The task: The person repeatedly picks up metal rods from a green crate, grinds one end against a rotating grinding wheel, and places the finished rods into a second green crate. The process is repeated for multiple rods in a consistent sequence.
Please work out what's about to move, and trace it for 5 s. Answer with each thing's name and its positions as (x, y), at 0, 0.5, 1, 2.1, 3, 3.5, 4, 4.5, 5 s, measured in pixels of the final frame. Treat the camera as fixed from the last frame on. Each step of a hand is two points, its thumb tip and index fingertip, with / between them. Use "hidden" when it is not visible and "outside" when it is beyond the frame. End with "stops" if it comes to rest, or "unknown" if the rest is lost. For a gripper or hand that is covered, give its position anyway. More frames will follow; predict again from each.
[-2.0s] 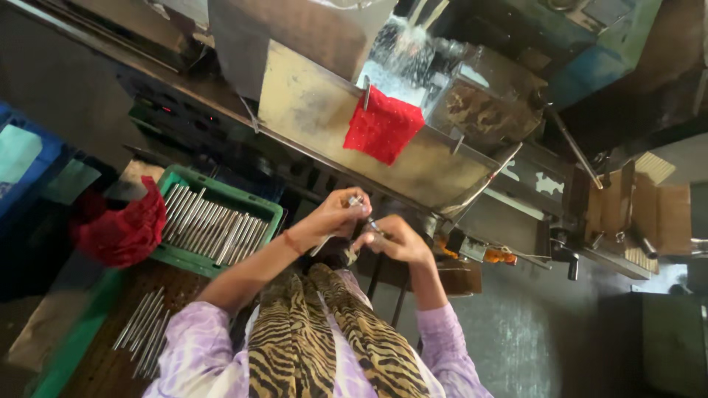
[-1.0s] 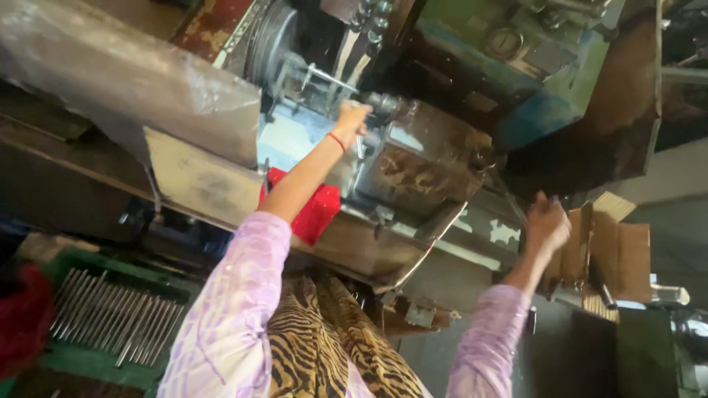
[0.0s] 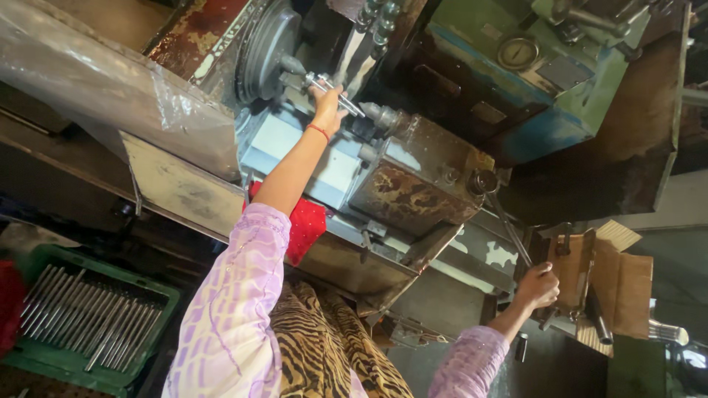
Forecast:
steel rod: (337, 99) (335, 94) hidden (314, 90) hidden hidden hidden hidden hidden
steel rod: (341, 96) (325, 94) (334, 67) (208, 232) (215, 267) (224, 271) (237, 261) (227, 268) (231, 266)
ring-shaped metal drive clamp: (323, 81) (300, 82) (311, 30) (191, 217) (203, 258) (214, 266) (211, 261) (218, 263) (213, 249)
small metal snap gauge: (373, 232) (373, 232) (373, 232) (294, 227) (179, 312) (184, 324) (171, 342) (182, 335) (188, 341)
left hand: (548, 251)/(527, 266) (345, 85)/(320, 72) (332, 52)/(326, 55) (140, 235)/(147, 226) (138, 289)/(144, 283) (141, 288)/(129, 301) (131, 287)/(136, 302) (157, 288)/(154, 295) (117, 277)/(161, 269)
right hand: (530, 253)/(532, 265) (533, 269)/(539, 278) (453, 319)/(446, 324) (307, 214)/(307, 206) (203, 281)/(213, 284) (200, 294)/(211, 298) (192, 316)/(203, 308) (196, 303)/(206, 308) (224, 312)/(219, 322)

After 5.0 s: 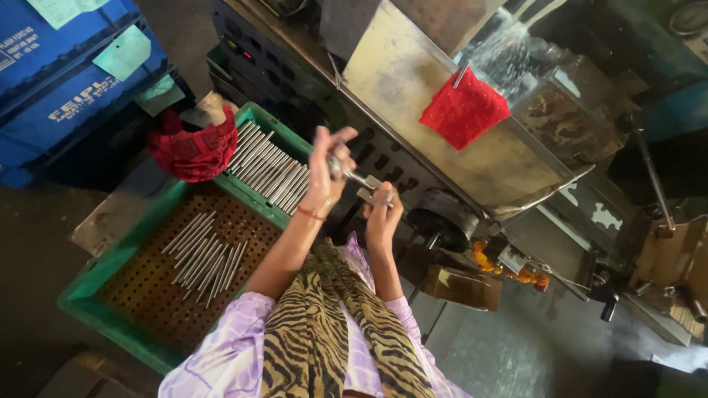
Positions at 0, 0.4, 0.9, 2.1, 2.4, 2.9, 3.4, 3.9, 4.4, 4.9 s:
steel rod: (355, 178) (349, 193) (356, 183) (364, 159) (361, 170) (391, 156) (387, 160) (391, 132) (328, 58) (330, 65)
ring-shaped metal drive clamp: (334, 166) (333, 184) (340, 177) (328, 149) (339, 134) (385, 140) (384, 163) (391, 132) (483, 169) (443, 177)
small metal snap gauge: (373, 191) (366, 191) (370, 193) (402, 190) (535, 147) (537, 136) stops
hex key: hidden hidden hidden hidden hidden hidden (406, 168) (423, 151) (494, 187) (455, 196)
left hand: (318, 134)/(347, 139) (301, 147)/(336, 162) (313, 142)/(327, 166) (309, 123)/(320, 142) (347, 120)/(345, 128) (399, 134)/(391, 149) (413, 160)/(391, 166) (389, 130)/(388, 130) (336, 86)/(331, 71) (336, 73)/(332, 53)
right hand: (388, 186)/(375, 198) (366, 184)/(364, 196) (378, 192)/(371, 196) (423, 188)/(408, 192) (530, 142)/(539, 141) (428, 156)/(416, 160) (417, 160)/(405, 166) (414, 139)/(414, 137) (496, 193)/(497, 188) (458, 199)/(458, 195)

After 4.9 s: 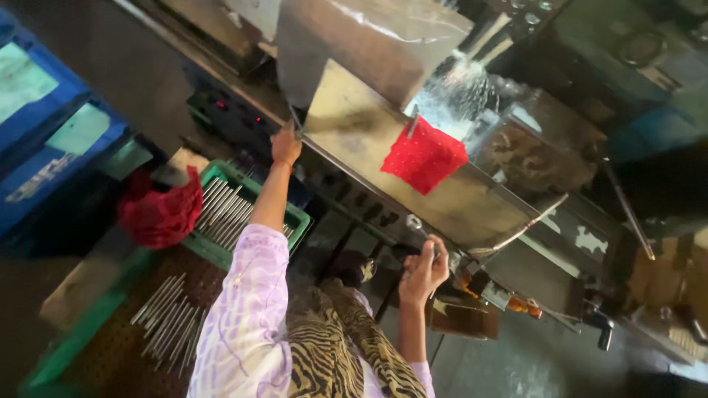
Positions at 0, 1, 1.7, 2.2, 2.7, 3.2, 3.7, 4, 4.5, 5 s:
steel rod: hidden (177, 333) (297, 265) (337, 270) (317, 274) (384, 241) (464, 168) (454, 108) (449, 98) (453, 71)
ring-shaped metal drive clamp: (414, 222) (393, 246) (330, 247) (353, 263) (351, 243) (390, 239) (496, 138) (450, 77) (448, 65) (439, 54)
hex key: (428, 241) (417, 271) (349, 255) (369, 263) (375, 262) (409, 260) hidden hidden hidden hidden
long metal tailstock lever: (629, 210) (629, 210) (629, 210) (629, 210) (629, 210) (629, 210) (629, 210) (629, 210) (613, 211) (608, 212)
left hand: (303, 124)/(298, 105) (185, 323)/(176, 313) (292, 262)/(294, 240) (357, 267)/(354, 248) (366, 257)/(360, 257) (411, 242)/(402, 233) (507, 140)/(504, 141) (481, 71)/(471, 72) (624, 192)/(618, 210) (494, 91)/(485, 91)
right hand: (431, 243)/(431, 239) (406, 265)/(407, 258) (354, 261)/(352, 252) (379, 263)/(369, 263) (376, 263)/(379, 266) (413, 261)/(412, 256) (546, 206)/(547, 197) (634, 225)/(635, 243) (629, 246)/(618, 261) (629, 247)/(621, 262)

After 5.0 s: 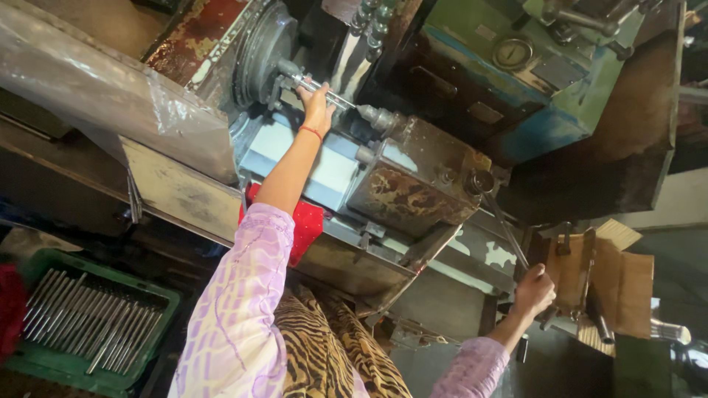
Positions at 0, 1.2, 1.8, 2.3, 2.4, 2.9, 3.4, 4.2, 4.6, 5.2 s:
steel rod: (319, 95) (316, 194) (214, 280) (154, 349) (183, 325) (249, 349) (299, 327) (306, 319) stops
ring-shaped metal drive clamp: (300, 84) (302, 170) (187, 274) (160, 339) (151, 315) (232, 299) (301, 321) (308, 315) stops
small metal snap gauge: (373, 231) (356, 237) (253, 291) (208, 324) (213, 339) (379, 238) (373, 247) stops
long metal tailstock lever: (508, 232) (514, 251) stops
left hand: (377, 114)/(369, 114) (295, 142)/(314, 151) (195, 245)/(195, 236) (180, 276)/(179, 269) (159, 269)/(161, 263) (252, 282)/(259, 282) (324, 313)/(311, 311) (323, 317)/(312, 315) (319, 318)/(304, 315) (326, 316)/(311, 314)
right hand: (535, 259)/(532, 272) (360, 228)/(364, 230) (269, 268)/(274, 268) (229, 302)/(236, 302) (252, 311)/(254, 313) (383, 218)/(393, 222) (418, 292)/(426, 282) (355, 296)/(352, 295) (349, 312)/(349, 315) (360, 304)/(346, 290)

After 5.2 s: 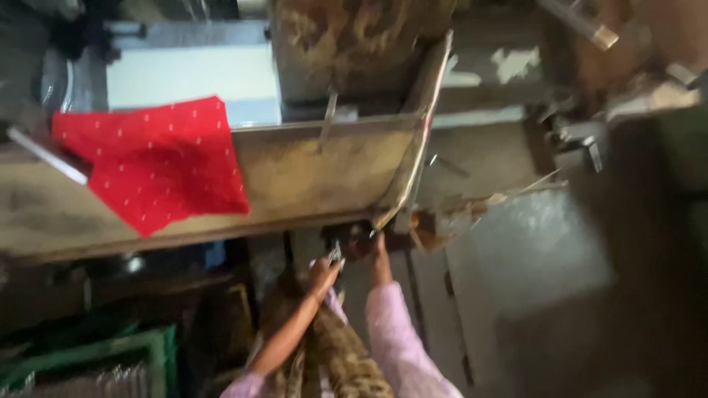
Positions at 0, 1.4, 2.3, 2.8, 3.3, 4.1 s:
steel rod: (333, 258) (222, 284) (210, 263) (121, 390) outside (110, 379)
ring-shaped metal drive clamp: (334, 254) (223, 277) (210, 263) (121, 390) outside (158, 251)
hex key: (448, 165) (438, 148) (296, 231) (182, 322) (163, 322) (242, 209)
black handwheel: (354, 237) hidden hidden (357, 205) stops
left hand: (356, 248)/(340, 255) (247, 278)/(222, 281) (218, 249)/(229, 272) (128, 366)/(137, 380) outside (126, 361)/(115, 346)
right hand: (384, 215)/(362, 211) (454, 149)/(461, 136) (280, 249)/(275, 246) (150, 358)/(161, 360) (130, 365)/(130, 378) (194, 255)/(202, 242)

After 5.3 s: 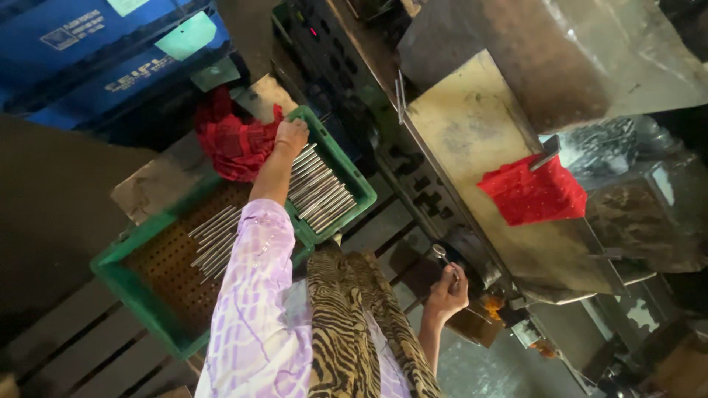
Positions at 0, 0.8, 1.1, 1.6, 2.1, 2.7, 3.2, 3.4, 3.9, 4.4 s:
ring-shaped metal drive clamp: (439, 252) (435, 260) (433, 264) (433, 265) (434, 260) (424, 254) (424, 261) (428, 262) (414, 250) (376, 255)
hex key: (450, 269) (447, 279) (445, 283) (445, 285) (446, 279) (436, 273) (436, 281) (438, 282) (427, 268) (390, 270)
dark red checked cloth: (236, 139) (236, 139) (236, 139) (236, 139) (236, 139) (236, 139) (236, 139) (236, 139) (204, 123) (176, 143)
left hand: (310, 131)/(308, 132) (346, 193)/(347, 192) (358, 215)/(365, 205) (340, 207)/(339, 171) (322, 184)/(321, 159) (301, 163)/(303, 157) (330, 162)/(327, 164) (328, 165)/(332, 156) (245, 173)/(246, 164) (263, 240)/(262, 239)
right hand: (449, 268)/(451, 265) (443, 276)/(447, 273) (442, 281)/(445, 277) (442, 280)/(446, 277) (442, 277)/(446, 273) (432, 270)/(438, 267) (431, 277)/(437, 274) (434, 277)/(440, 273) (423, 266)/(429, 261) (385, 269)/(391, 264)

